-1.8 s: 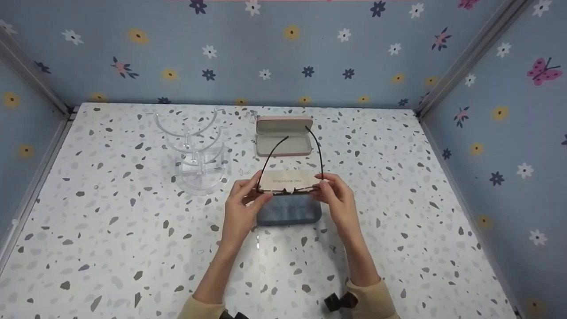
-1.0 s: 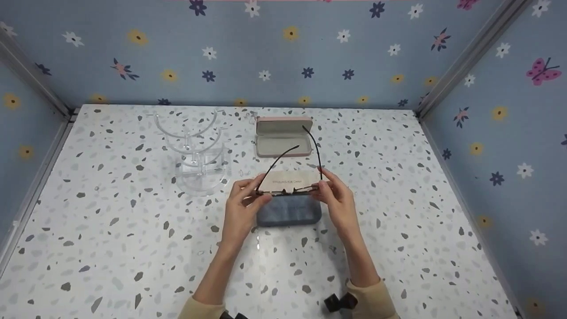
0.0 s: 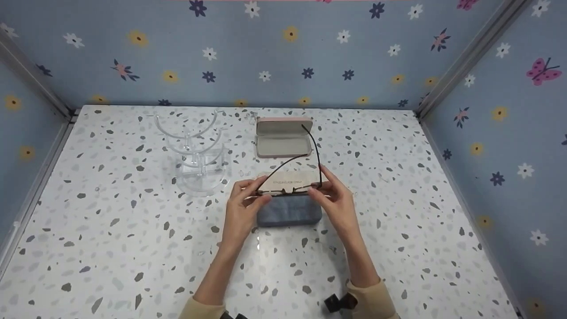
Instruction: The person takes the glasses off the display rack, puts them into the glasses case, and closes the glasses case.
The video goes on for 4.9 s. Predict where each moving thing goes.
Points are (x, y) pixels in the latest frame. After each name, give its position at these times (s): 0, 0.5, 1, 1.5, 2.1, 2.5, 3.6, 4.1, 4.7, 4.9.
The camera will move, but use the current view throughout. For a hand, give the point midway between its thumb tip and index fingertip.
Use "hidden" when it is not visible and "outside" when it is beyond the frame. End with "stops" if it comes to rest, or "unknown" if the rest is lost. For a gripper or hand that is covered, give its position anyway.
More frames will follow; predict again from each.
right hand: (308, 173) (308, 173) (308, 173) (308, 174) (305, 175) (304, 176) (300, 181) stops

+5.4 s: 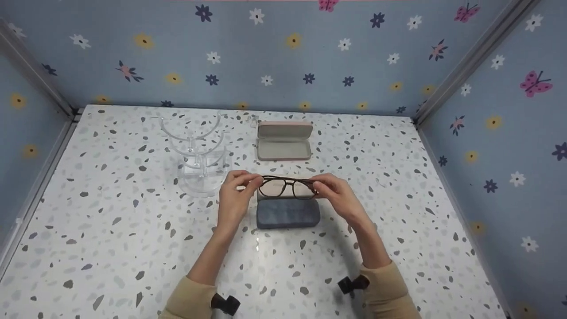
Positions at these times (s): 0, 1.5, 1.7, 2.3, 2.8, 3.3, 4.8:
dark-framed eyeglasses: (289, 183) (289, 154) (288, 151) (286, 144) stops
left hand: (256, 174) (258, 148) (257, 146) (256, 138) (257, 137) (257, 138) (255, 127)
right hand: (304, 179) (304, 149) (303, 147) (301, 141) (300, 139) (299, 141) (303, 127)

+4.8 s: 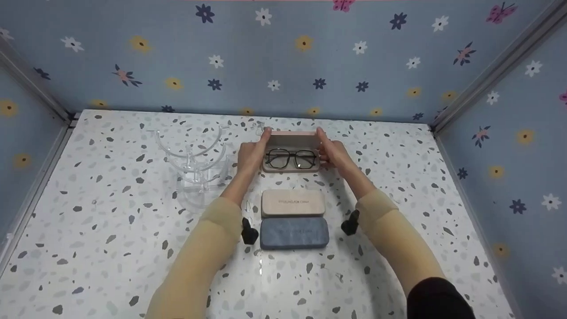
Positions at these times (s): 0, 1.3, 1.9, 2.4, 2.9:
left hand: (260, 136) (263, 139) (259, 143) (259, 148) (261, 153)
right hand: (311, 137) (307, 142) (309, 144) (306, 149) (305, 155)

